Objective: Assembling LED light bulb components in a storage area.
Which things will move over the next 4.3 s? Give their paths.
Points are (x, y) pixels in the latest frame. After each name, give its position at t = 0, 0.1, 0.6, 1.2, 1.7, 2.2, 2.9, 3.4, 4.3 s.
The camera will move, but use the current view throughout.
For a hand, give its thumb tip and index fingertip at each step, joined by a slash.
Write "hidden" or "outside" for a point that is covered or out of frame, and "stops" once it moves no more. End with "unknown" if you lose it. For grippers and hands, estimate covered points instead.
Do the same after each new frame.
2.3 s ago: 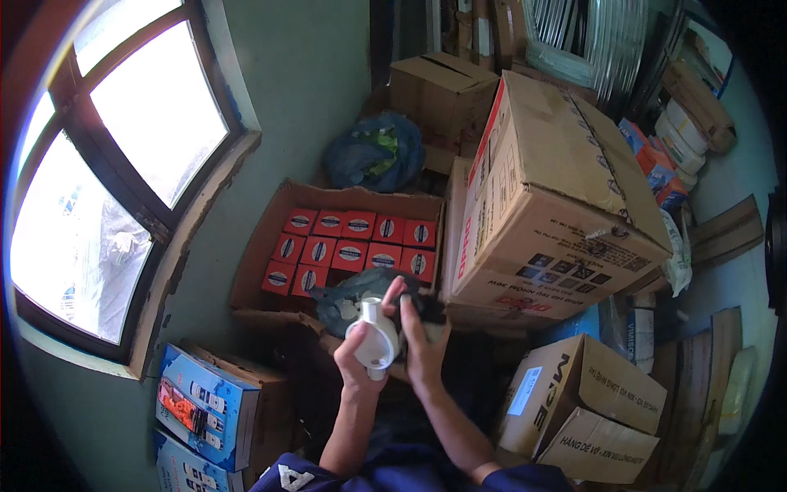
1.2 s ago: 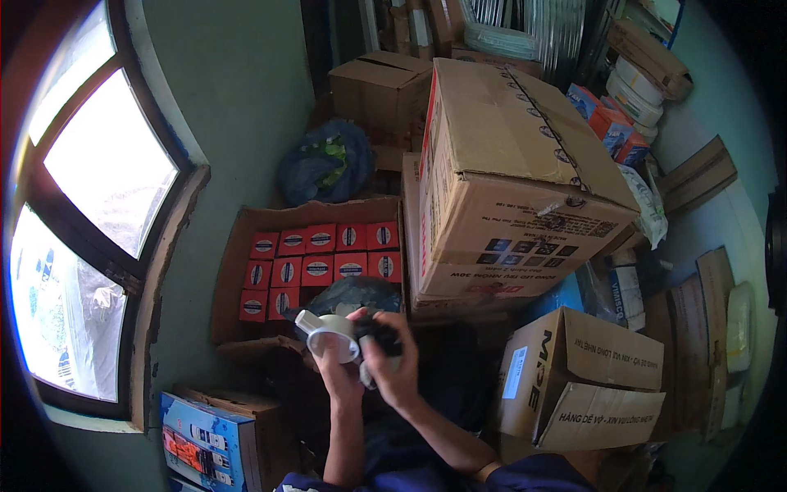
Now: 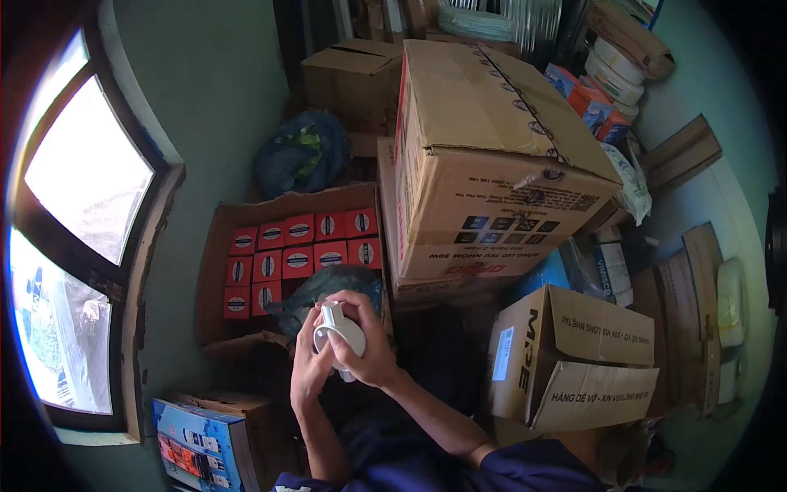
white round plastic junction box: (339, 338) (346, 330) (356, 328) (314, 367) (310, 350) (322, 343) (348, 337) (333, 370) (353, 319)
black cloth with white band: (330, 314) (330, 312) (323, 348) (297, 356) (294, 368) (304, 368) (330, 375) (295, 377) (250, 362)
left hand: (338, 331)/(334, 308) (333, 331)/(338, 311) (286, 320)/(313, 319) (269, 354)/(298, 344) (257, 360)/(295, 349) (262, 358)/(302, 352) (283, 369)/(317, 358) (245, 373)/(282, 363) (225, 345)/(232, 332)
right hand: (329, 335)/(329, 296) (339, 322)/(347, 282) (353, 314)/(358, 283) (308, 369)/(293, 327) (311, 345)/(299, 317) (322, 342)/(312, 317) (347, 345)/(340, 320) (329, 350)/(318, 327) (346, 302)/(345, 306)

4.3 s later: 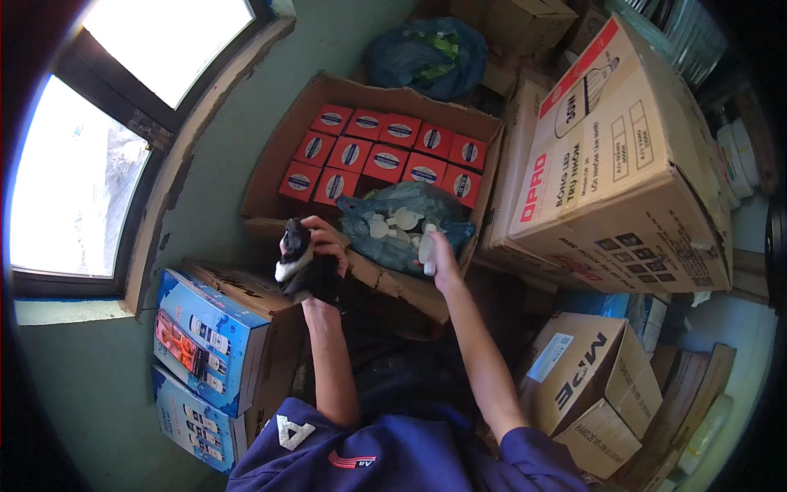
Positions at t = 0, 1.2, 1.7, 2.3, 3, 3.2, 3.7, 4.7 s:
black cloth with white band: (306, 266) (306, 264) (301, 263) (297, 262) (301, 263) (311, 260) (327, 257) (316, 259)
left hand: (281, 235)/(298, 224) (300, 239)/(293, 229) (299, 238)/(295, 228) (292, 236)/(290, 229) (286, 237)/(298, 234) (298, 232)/(305, 247) (315, 221)/(325, 236) (305, 229)/(312, 240)
right hand: (431, 230)/(424, 232) (375, 221)/(383, 200) (706, 403)/outside (551, 328)/(533, 322) (513, 325)/(513, 338) (507, 336)/(511, 346) (511, 378)/(500, 370) (497, 385)/(496, 385)

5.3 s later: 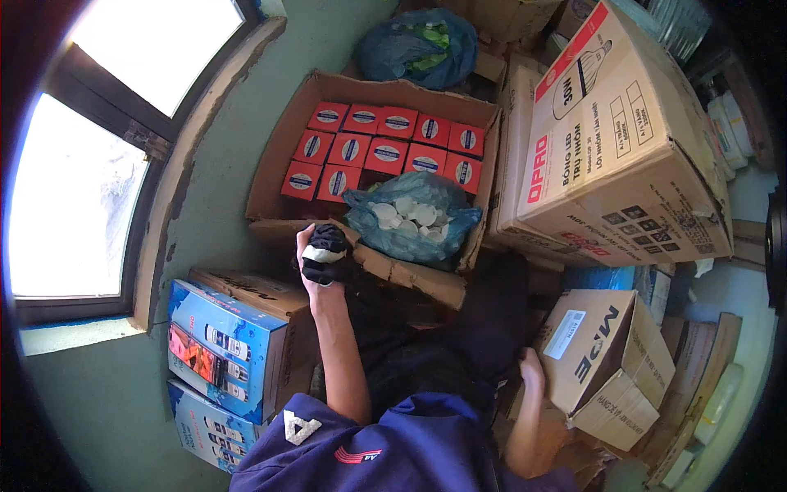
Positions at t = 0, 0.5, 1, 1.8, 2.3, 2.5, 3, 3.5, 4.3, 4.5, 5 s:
black cloth with white band: (326, 255) (361, 248) (488, 291) (504, 318) (460, 277) (459, 290) (485, 293) (484, 298) (476, 305) (492, 317) (530, 354)
white round plastic junction box: hidden hidden hidden hidden (453, 241) (447, 258) (471, 256) (469, 259) (462, 270) (481, 271) (524, 311)
left hand: (308, 227)/(317, 238) (345, 219)/(345, 226) (436, 230)/(453, 232) (429, 224)/(432, 223) (435, 252)/(440, 247) (428, 276)/(427, 266) (367, 314)/(357, 308) (359, 370)/(354, 360) (375, 300)/(370, 282) (437, 312)/(439, 310) (519, 397)/(517, 387)
right hand: (515, 356)/(512, 350) (524, 342)/(525, 335) (493, 273)/(486, 269) (500, 307)/(502, 303) (469, 247)/(457, 230) (465, 257)/(448, 248) (494, 257)/(468, 244) (492, 262)/(472, 239) (482, 279)/(470, 248) (499, 283)/(492, 243) (539, 330)/(537, 284)

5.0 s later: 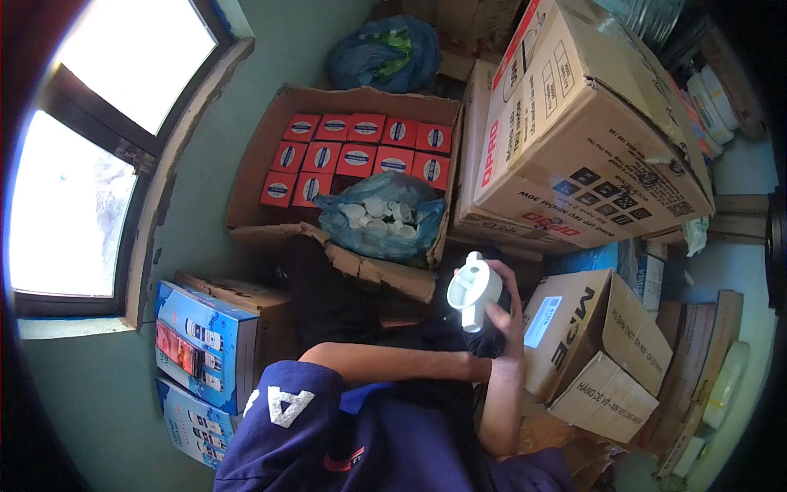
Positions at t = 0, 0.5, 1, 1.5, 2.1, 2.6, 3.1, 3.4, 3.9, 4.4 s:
black cloth with white band: (483, 335) (502, 354) (520, 371) (521, 372) (513, 364) (418, 274) (400, 255) (408, 252) (405, 228) (408, 230)
white round plastic junction box: (473, 290) (492, 311) (510, 325) (510, 324) (505, 314) (398, 237) (366, 248) (358, 245) (355, 261) (362, 250)
left hand: (498, 390)/(496, 380) (492, 405)/(491, 395) (479, 397)/(479, 388) (469, 381)/(469, 372) (497, 373)/(501, 365) (388, 237)/(415, 209) (339, 229)/(375, 218) (329, 225)/(362, 216) (307, 226)/(356, 228) (316, 241)/(365, 226)
right hand: (488, 308)/(487, 262) (505, 333)/(504, 283) (519, 349)/(520, 297) (522, 348)/(522, 293) (521, 336)/(519, 282) (399, 288)/(411, 226) (387, 238)/(398, 227) (396, 233)/(408, 221) (397, 216)/(406, 207) (401, 222)/(413, 201)

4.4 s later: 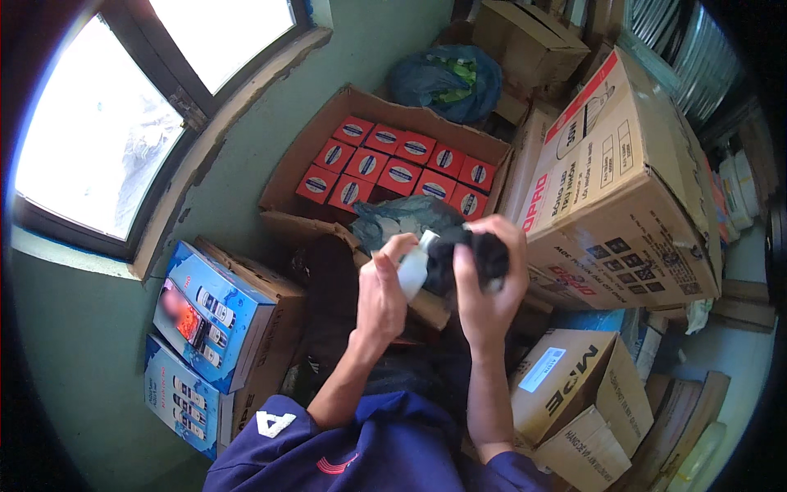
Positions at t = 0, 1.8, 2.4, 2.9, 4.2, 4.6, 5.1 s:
black cloth with white band: (467, 261) (416, 237) stops
white round plastic junction box: (413, 268) (384, 278) (384, 277) (395, 279) stops
left hand: (378, 249)/(416, 246) (357, 246)/(392, 238) (364, 251)/(398, 246) (376, 251)/(407, 243) (372, 248)/(402, 243) (373, 247)/(402, 242) (377, 246)/(408, 245)
right hand: (460, 252)/(477, 235) (513, 309)/(518, 299) (481, 411)/(483, 409) (475, 407)/(475, 406) (475, 404)/(476, 402) (477, 404)/(477, 402) (484, 400)/(484, 396)

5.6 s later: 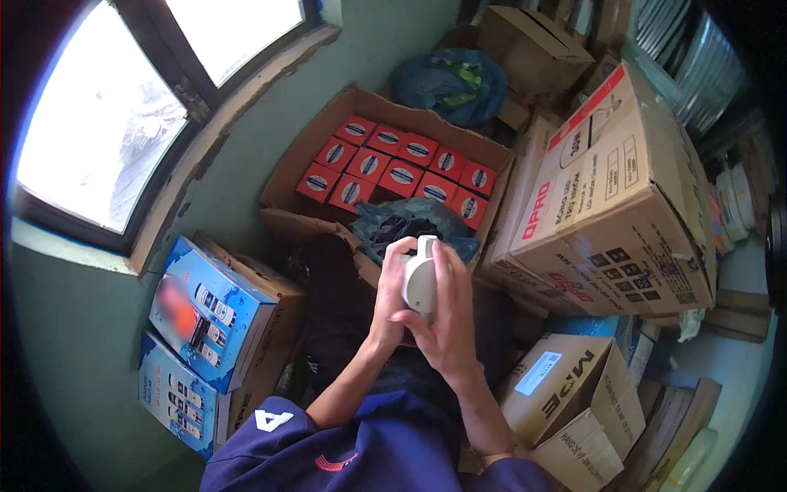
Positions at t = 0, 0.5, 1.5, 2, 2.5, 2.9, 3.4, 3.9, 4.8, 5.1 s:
black cloth with white band: (401, 236) (396, 258) (406, 292) (409, 289) (426, 291) (406, 274) (398, 273) (343, 260) (452, 314) (481, 352)
white round plastic junction box: (421, 280) (427, 268) (441, 274) (489, 259) (452, 265) (442, 299) (432, 308) (410, 303) hidden hidden
left hand: (402, 256)/(421, 247) (384, 243)/(402, 243) (415, 271)/(401, 278) (409, 264)/(411, 277) (436, 279)/(423, 273) (397, 249)/(400, 253) (385, 234)/(393, 252) (325, 226)/(344, 234) (454, 293)/(457, 278) (441, 247)/(441, 245)
right hand: (398, 312)/(444, 246) (411, 288)/(449, 238) (420, 308)/(453, 244) (498, 265)/(504, 237) (448, 282)/(468, 243) (432, 325)/(461, 259) (432, 328)/(429, 282) (413, 317)/(409, 285) (463, 287)/(449, 283) (492, 340)/(482, 335)

